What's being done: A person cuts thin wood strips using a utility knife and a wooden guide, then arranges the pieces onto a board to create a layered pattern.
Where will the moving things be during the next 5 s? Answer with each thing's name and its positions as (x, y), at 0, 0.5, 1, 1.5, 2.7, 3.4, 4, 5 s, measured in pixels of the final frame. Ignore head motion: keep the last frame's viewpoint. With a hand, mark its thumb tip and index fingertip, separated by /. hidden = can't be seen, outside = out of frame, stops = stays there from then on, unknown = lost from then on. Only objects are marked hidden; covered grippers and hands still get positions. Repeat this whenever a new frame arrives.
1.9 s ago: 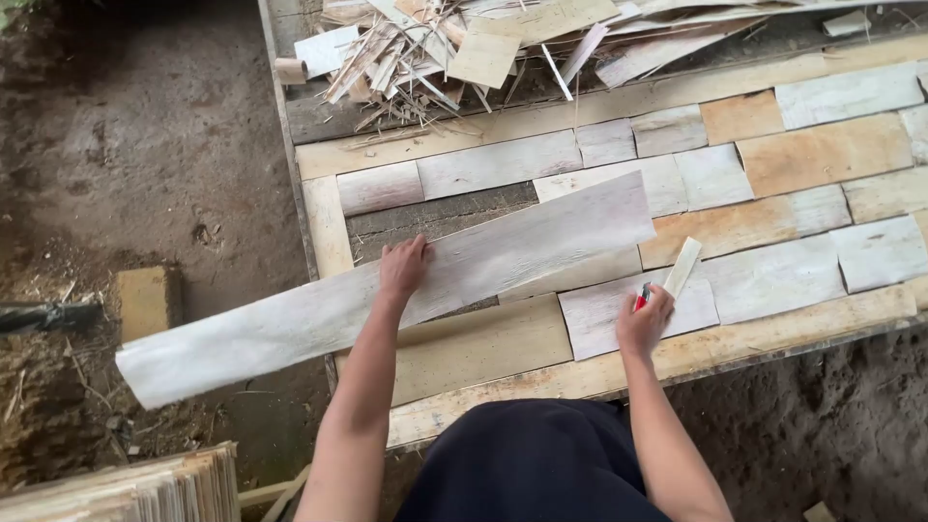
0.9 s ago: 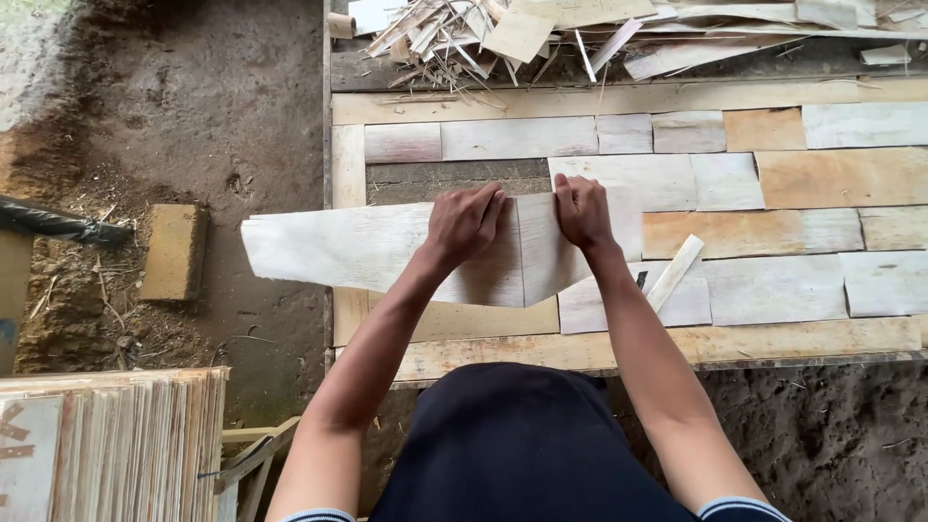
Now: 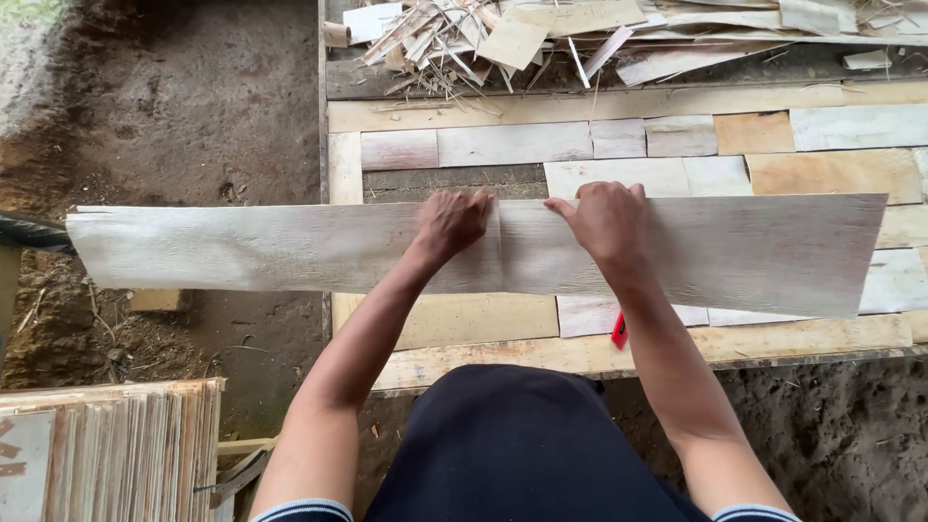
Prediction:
long pale wood veneer strip: (312, 246) (288, 270) (253, 286) (256, 295) (307, 367) (311, 377) (276, 363) (275, 358)
short pale wood veneer piece: hidden hidden (652, 249) (643, 283) (645, 289) (557, 234) stops
red utility knife: (621, 328) (621, 328) (621, 328) (621, 328) (621, 328) (634, 301) (479, 234) (450, 238)
left hand: (488, 203)/(475, 214) (492, 229)/(480, 241) (481, 257)/(478, 263) (463, 211)/(453, 234) (495, 229)/(486, 250) (458, 225)/(450, 243) (407, 207)/(403, 226) (404, 211)/(401, 229)
right hand: (549, 200)/(580, 203) (545, 217)/(571, 223) (521, 235)/(541, 234) (551, 221)/(577, 235) (605, 226)/(622, 240) (618, 312)/(635, 309) (476, 268)/(484, 273) (448, 268)/(460, 273)

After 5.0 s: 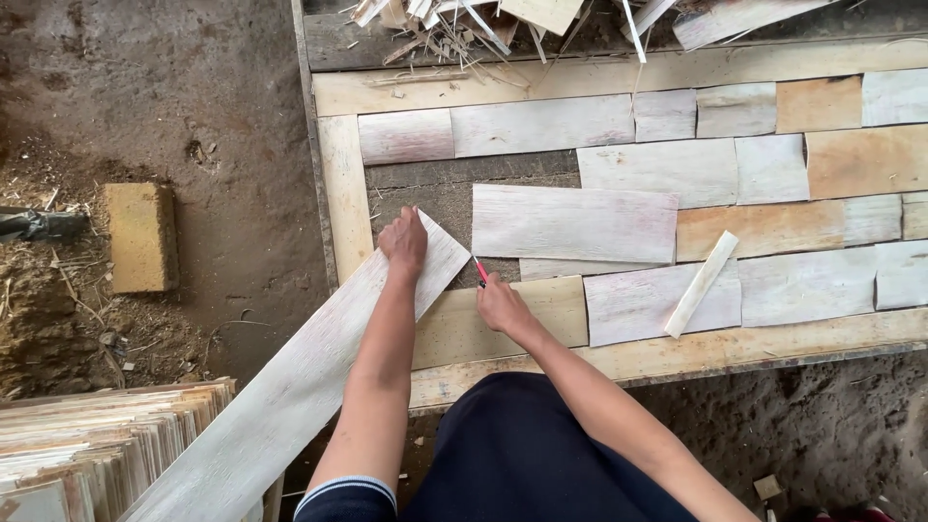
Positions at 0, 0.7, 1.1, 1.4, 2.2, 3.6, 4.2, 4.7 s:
long pale wood veneer strip: (290, 391) (299, 391) (295, 392) (301, 396) (341, 420) (556, 233) (615, 135) (595, 116)
short pale wood veneer piece: (574, 225) (574, 225) (574, 225) (574, 225) (574, 225) (574, 225) (550, 220) (551, 226)
red utility knife: (481, 273) (480, 268) (480, 272) (486, 273) (493, 279) (823, 291) (849, 185) (858, 132)
left hand: (416, 213)/(412, 230) (412, 212)/(410, 230) (414, 213)/(410, 229) (415, 213)/(411, 231) (412, 241)/(412, 254) (662, 262)/(671, 250) (528, 244)/(480, 233) (522, 241)/(477, 228)
right hand: (474, 295)/(486, 292) (473, 287)/(484, 287) (478, 290)/(487, 286) (482, 292)/(492, 291) (482, 294)/(497, 294) (794, 286)/(793, 285) (821, 176)/(820, 176) (822, 124)/(832, 138)

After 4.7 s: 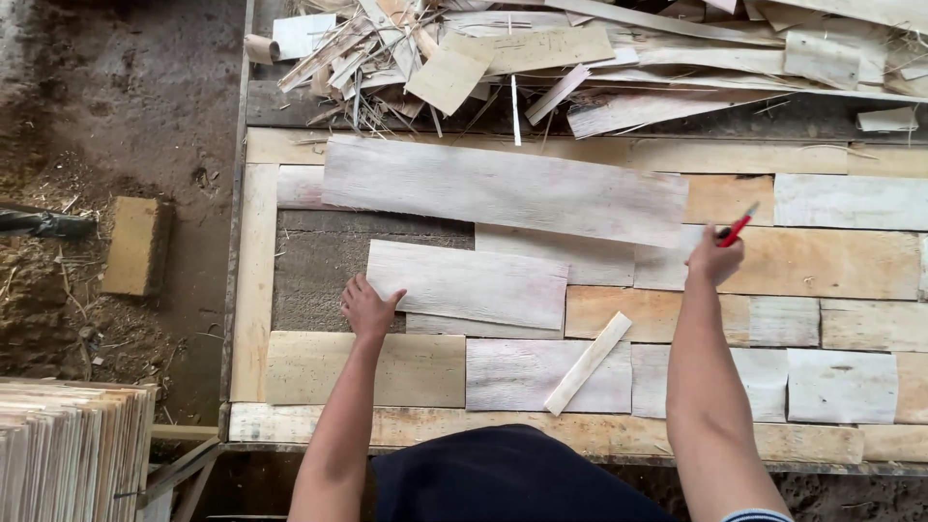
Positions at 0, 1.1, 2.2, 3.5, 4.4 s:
short pale wood veneer piece: (467, 284) (450, 255) (392, 281) (398, 249) (399, 247)
red utility knife: (732, 232) (569, 285) (533, 237) (487, 253) (484, 253)
left hand: (404, 294)/(361, 276) (352, 267)/(327, 252) (331, 321)/(332, 246) (324, 289)/(292, 240) (322, 277)/(295, 242)
right hand: (705, 219)/(716, 234) (540, 288)/(550, 284) (513, 221)/(520, 235) (468, 271)/(473, 270) (466, 267)/(471, 265)

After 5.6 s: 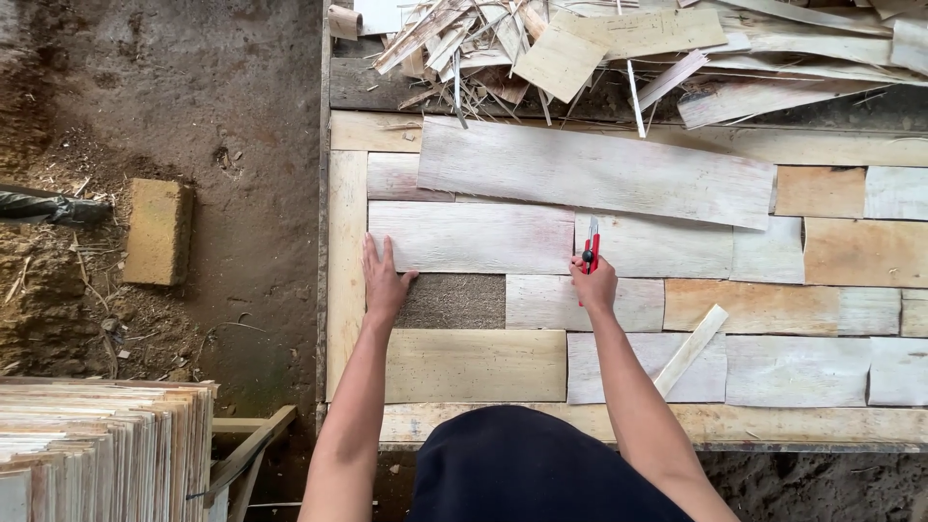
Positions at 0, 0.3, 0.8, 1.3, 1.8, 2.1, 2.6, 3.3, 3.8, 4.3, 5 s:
red utility knife: (590, 252) (590, 252) (555, 245) (557, 244) (574, 242) (574, 242) (579, 237) (581, 229) (583, 232) (583, 233) (602, 239)
right hand: (572, 269)/(575, 267) (574, 266)/(577, 264) (559, 262)/(556, 241) (552, 263)/(559, 241) (559, 262)/(576, 243) (557, 261)/(575, 243) (560, 252)/(573, 239) (563, 236)/(573, 224) (564, 235)/(572, 222) (565, 236)/(572, 221) (584, 252)/(589, 241)

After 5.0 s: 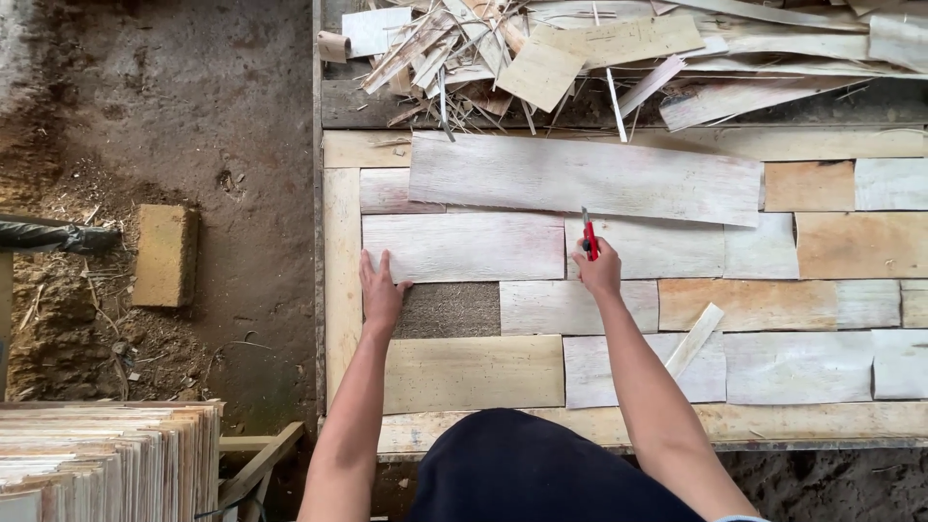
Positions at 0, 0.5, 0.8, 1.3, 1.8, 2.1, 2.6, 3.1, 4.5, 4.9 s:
long pale wood veneer strip: (584, 177) (584, 177) (584, 177) (582, 180) (590, 184) (586, 225) (552, 303) (539, 340) (538, 324) (550, 318)
red utility knife: (590, 241) (584, 241) (627, 247) (643, 238) (648, 242) (645, 284) (625, 349) (647, 379) (634, 374) (644, 365)
left hand: (411, 286)/(387, 252) (411, 286)/(389, 252) (426, 276)/(396, 250) (440, 285)/(440, 258) (444, 295)/(440, 263) (419, 298)/(416, 287) (348, 344)/(352, 337) (347, 386)/(351, 388) (356, 327)/(341, 299) (371, 319)/(363, 295)
right hand: (574, 255)/(578, 244) (570, 258)/(581, 244) (615, 231)/(610, 250) (631, 213)/(628, 220) (640, 219)/(646, 225) (640, 264)/(643, 269) (611, 331)/(619, 330) (637, 361)/(643, 362) (621, 361)/(647, 361) (632, 354)/(650, 353)

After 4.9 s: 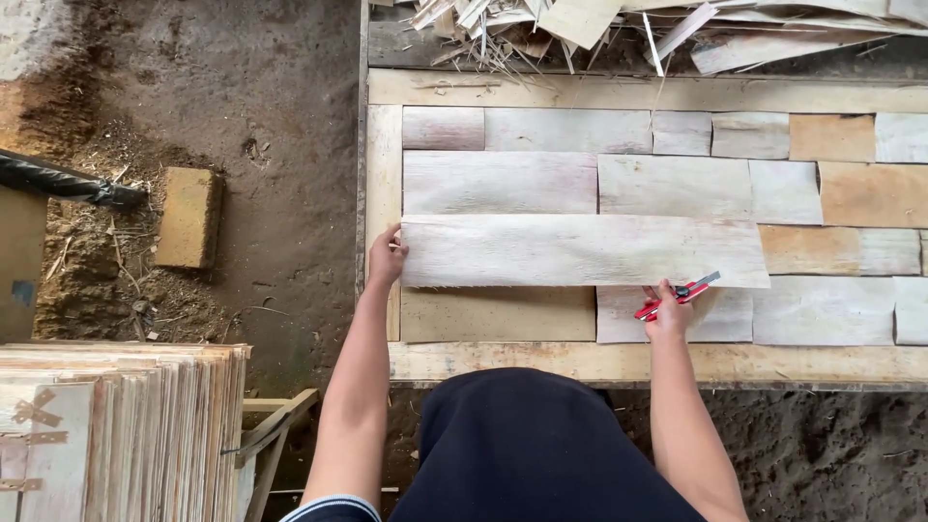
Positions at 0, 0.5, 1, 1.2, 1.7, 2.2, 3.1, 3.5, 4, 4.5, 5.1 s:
long pale wood veneer strip: (583, 251) (550, 232) (450, 245) (475, 244) (567, 267) (576, 273) (572, 270) stops
red utility knife: (676, 296) (641, 281) (568, 276) (590, 278) (661, 317) (669, 321) (663, 315) (661, 316) (659, 312) (691, 313) (720, 352)
narrow wooden guide stick: (699, 309) (699, 309) (699, 309) (699, 309) (699, 309) (699, 309) (699, 309) (699, 309) (699, 309) (701, 312) (716, 327)
left hand: (409, 247)/(402, 222) (373, 229)/(352, 197) (445, 216)/(429, 210) (440, 225)/(426, 201) (401, 253)/(381, 235) (404, 261)/(397, 245) (404, 263)/(406, 250) (412, 265)/(421, 253) (474, 283)/(449, 245) stops
right hand: (664, 284)/(681, 286) (627, 269)/(640, 269) (548, 263)/(563, 267) (573, 260)/(585, 269) (649, 303)/(668, 303) (660, 309)/(673, 313) (654, 301)/(670, 305) (651, 301)/(668, 307) (650, 299)/(658, 304) (658, 307)/(671, 313) (693, 355)/(713, 358)

